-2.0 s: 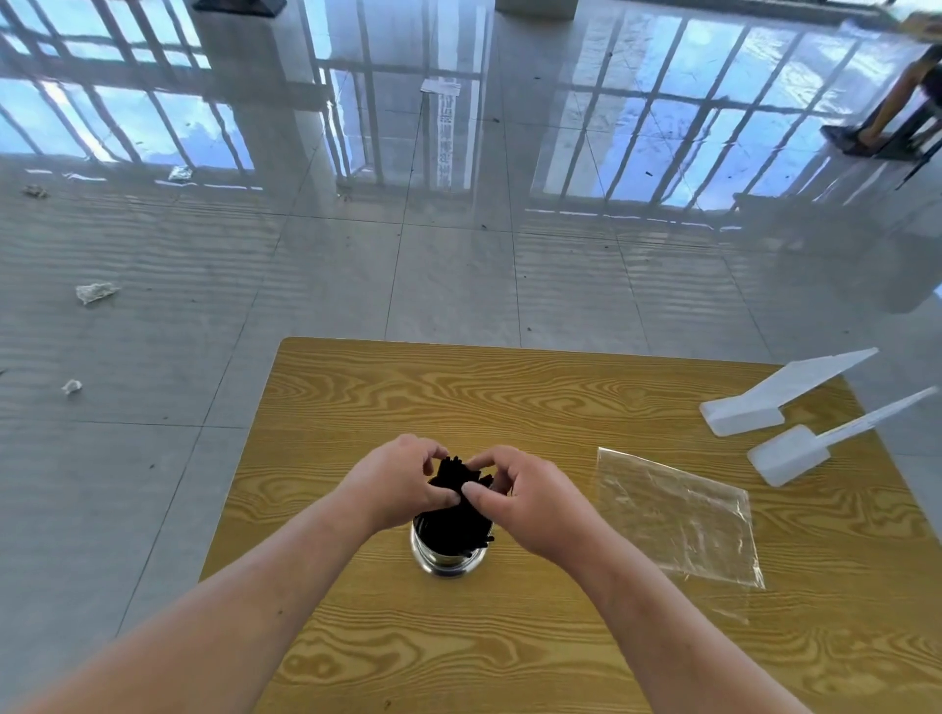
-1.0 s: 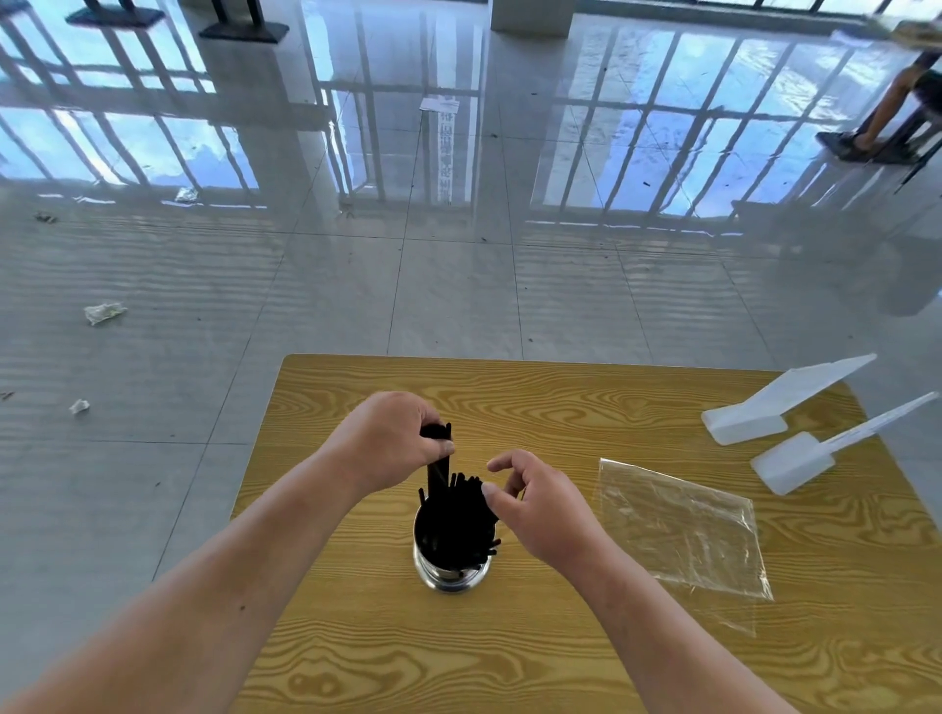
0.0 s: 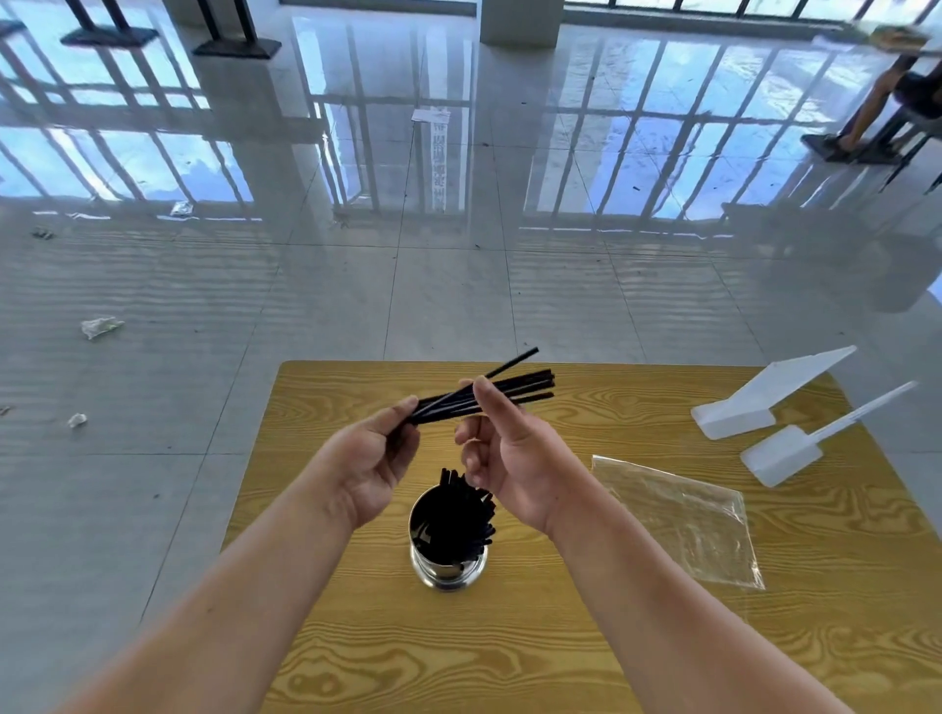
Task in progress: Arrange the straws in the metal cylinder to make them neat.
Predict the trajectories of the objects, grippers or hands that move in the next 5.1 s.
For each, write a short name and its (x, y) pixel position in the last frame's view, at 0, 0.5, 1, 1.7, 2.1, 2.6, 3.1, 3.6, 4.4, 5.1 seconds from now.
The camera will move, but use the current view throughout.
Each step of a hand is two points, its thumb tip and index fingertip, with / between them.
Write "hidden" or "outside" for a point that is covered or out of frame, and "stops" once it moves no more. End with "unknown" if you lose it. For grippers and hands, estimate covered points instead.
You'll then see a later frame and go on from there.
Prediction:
bunch of black straws: (474, 399) (500, 443) (458, 517) (454, 519) (450, 522) (451, 519) (436, 474) (444, 404) (453, 479) (487, 470)
left hand: (420, 408)/(419, 416) (426, 454)/(423, 457) (437, 513)/(445, 451) (445, 550)/(447, 479) (447, 565)/(447, 482) (450, 496)/(444, 502) (448, 450)/(433, 462) (450, 358)/(431, 359) (457, 456)/(457, 471) (431, 458)/(424, 497)
right hand: (472, 381)/(450, 404) (496, 406)/(484, 443) (485, 492)/(500, 471) (458, 506)/(479, 501) (444, 496)/(443, 476) (468, 499)/(466, 493) (463, 486)/(465, 467) (429, 460)/(436, 447) (453, 434)/(423, 493) (493, 424)/(464, 458)

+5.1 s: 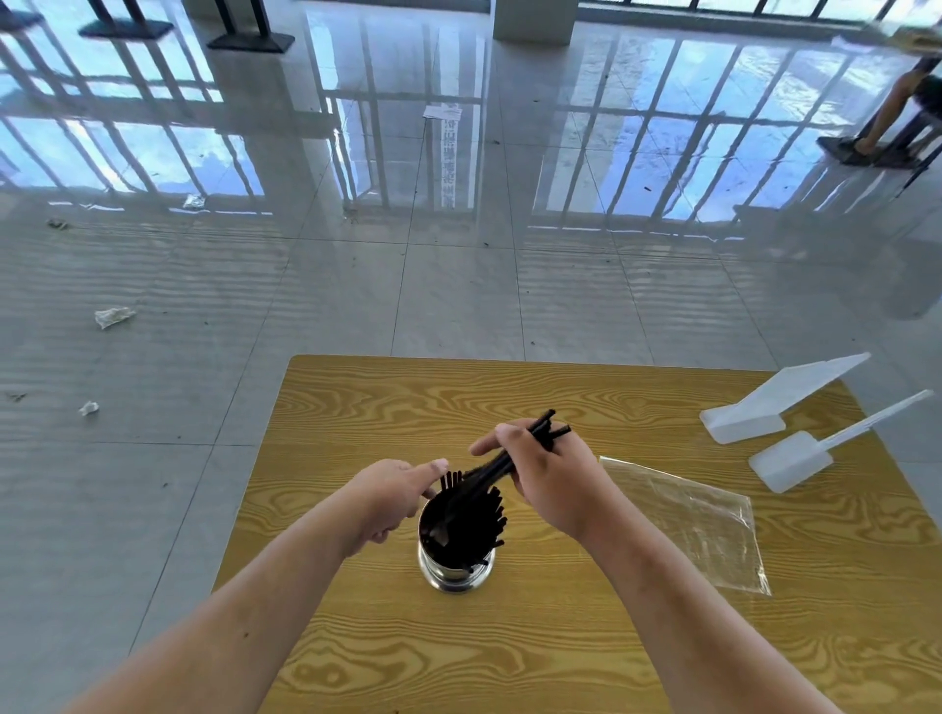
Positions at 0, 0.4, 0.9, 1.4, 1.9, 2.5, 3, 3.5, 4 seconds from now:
bunch of black straws: (497, 468) (469, 511) (469, 516) (462, 522) (459, 510) (457, 465) (471, 435) (480, 405) (481, 441)
left hand: (440, 455)/(432, 493) (433, 503)/(429, 489) (467, 530)/(465, 468) (458, 502)/(458, 502) (472, 481)/(463, 484) (471, 436)/(457, 442) (486, 427)/(475, 427) (493, 391)/(486, 408) (492, 397)/(484, 426)
right hand: (504, 423)/(475, 456) (460, 491)/(471, 512) (455, 563)/(478, 499) (478, 502)/(471, 498) (479, 502)/(474, 489) (454, 500)/(471, 454) (458, 460)/(458, 480) (470, 428)/(470, 454) (476, 419)/(459, 466)

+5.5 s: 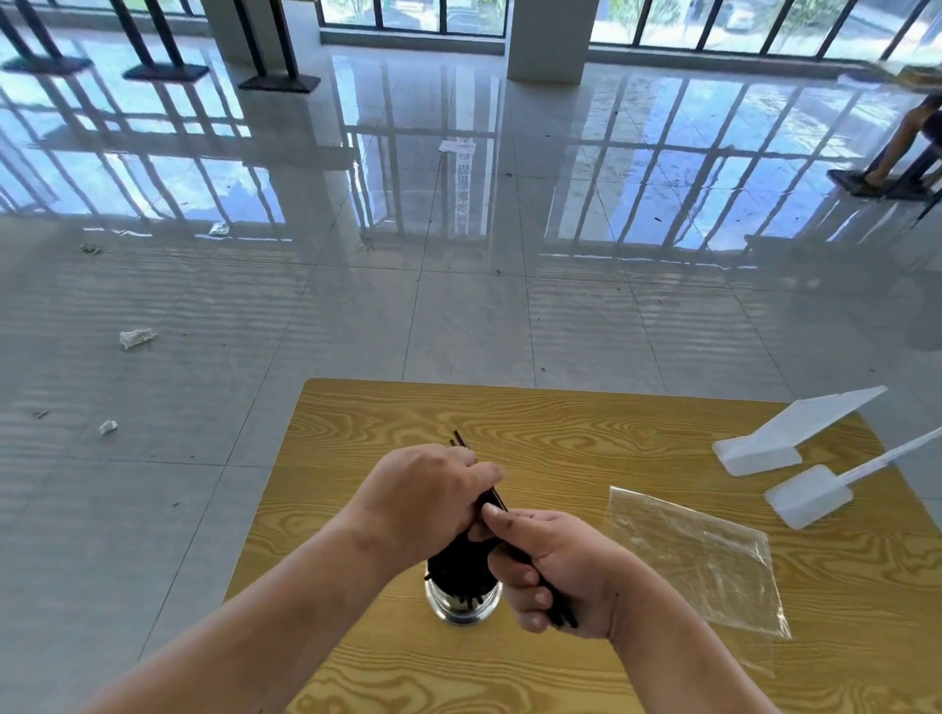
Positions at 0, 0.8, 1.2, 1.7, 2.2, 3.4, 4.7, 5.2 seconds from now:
bunch of black straws: (508, 533) (506, 495) (466, 550) (467, 552) (467, 549) (467, 518) (500, 511) (517, 461)
left hand: (482, 493)/(506, 461) (507, 532)/(492, 529) (437, 554)/(442, 465) (457, 616)/(449, 532) (455, 528)/(454, 530) (483, 483)/(473, 490) (486, 551)/(477, 538) (485, 511)/(507, 519)
right hand: (483, 508)/(473, 539) (489, 474)/(507, 515) (474, 532)/(478, 537) (468, 617)/(507, 516) (489, 541)/(489, 538) (459, 523)/(471, 483) (489, 492)/(502, 517) (507, 444)/(509, 463)

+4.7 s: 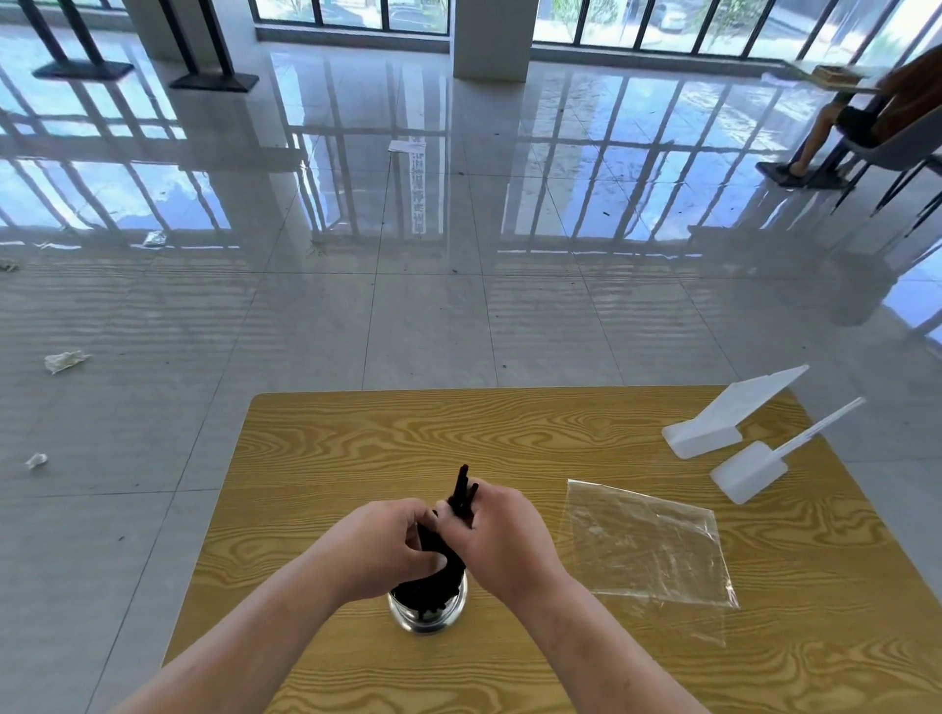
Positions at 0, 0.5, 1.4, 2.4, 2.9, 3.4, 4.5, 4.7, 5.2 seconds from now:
bunch of black straws: (453, 518) (464, 468) (414, 486) (439, 498) (426, 560) (426, 560) (436, 545) (441, 529) (442, 512)
left hand: (441, 560)/(432, 548) (435, 522)/(457, 527) (420, 436)/(426, 459) (463, 509)/(450, 496) (439, 586)/(404, 464) (425, 620)/(413, 511) (455, 583)/(440, 551) (462, 565)/(455, 552) (449, 534)/(440, 548)
right hand: (440, 501)/(454, 525) (451, 453)/(455, 472) (404, 528)/(394, 491) (422, 531)/(426, 537) (443, 535)/(466, 495) (427, 605)/(458, 518) (439, 520)/(445, 525) (434, 506)/(441, 511) (434, 479)/(440, 475)

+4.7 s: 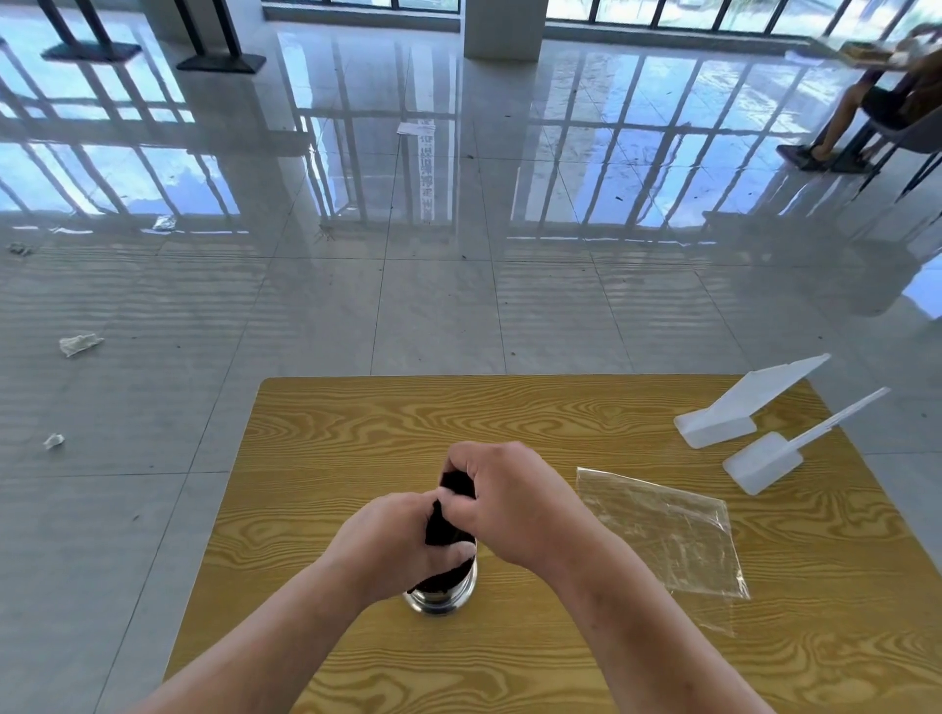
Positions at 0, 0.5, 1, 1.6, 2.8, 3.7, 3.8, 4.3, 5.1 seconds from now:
bunch of black straws: (450, 515) (452, 498) (457, 475) (475, 464) (490, 497) (445, 463) (449, 471) (444, 495) (436, 536)
left hand: (471, 551)/(464, 538) (458, 520)/(449, 534) (466, 494)/(443, 514) (470, 488)/(471, 478) (514, 516)/(509, 434) (470, 439)/(441, 464) (477, 453)/(451, 465) (473, 474)/(449, 485) (467, 537)/(449, 507)
right hand: (444, 492)/(451, 496) (444, 465)/(449, 460) (451, 479)/(472, 441) (456, 441)/(442, 468) (482, 446)/(462, 462) (433, 508)/(441, 496) (437, 501)/(446, 506) (446, 511)/(452, 520) (441, 540)/(438, 514)

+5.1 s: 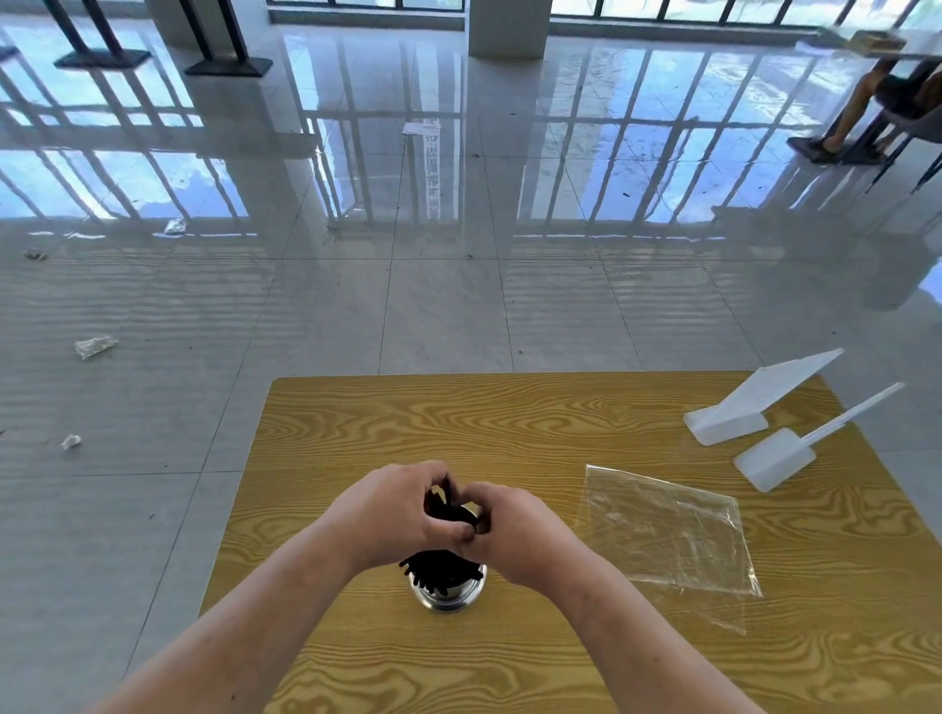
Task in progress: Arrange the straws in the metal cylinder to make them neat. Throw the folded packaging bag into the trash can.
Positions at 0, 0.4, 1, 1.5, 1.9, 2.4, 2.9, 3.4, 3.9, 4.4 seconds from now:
clear plastic packaging bag: (668, 533) (668, 533) (668, 533) (668, 533) (668, 533) (668, 533) (667, 532) (646, 587) (689, 624) outside
left hand: (476, 534)/(459, 504) (442, 512)/(434, 521) (446, 511)/(436, 494) (449, 521)/(435, 492) (526, 491)/(510, 448) (624, 523)/(611, 468) (654, 558)/(646, 502) (649, 584)/(644, 517) (679, 640)/(667, 590) outside
right hand: (450, 537)/(447, 511) (462, 524)/(461, 529) (461, 511)/(463, 502) (485, 521)/(483, 526) (591, 509)/(596, 490) (653, 542)/(692, 496) (656, 569)/(696, 522) (667, 588)/(677, 593) (707, 613)/(672, 586) outside/(761, 702)

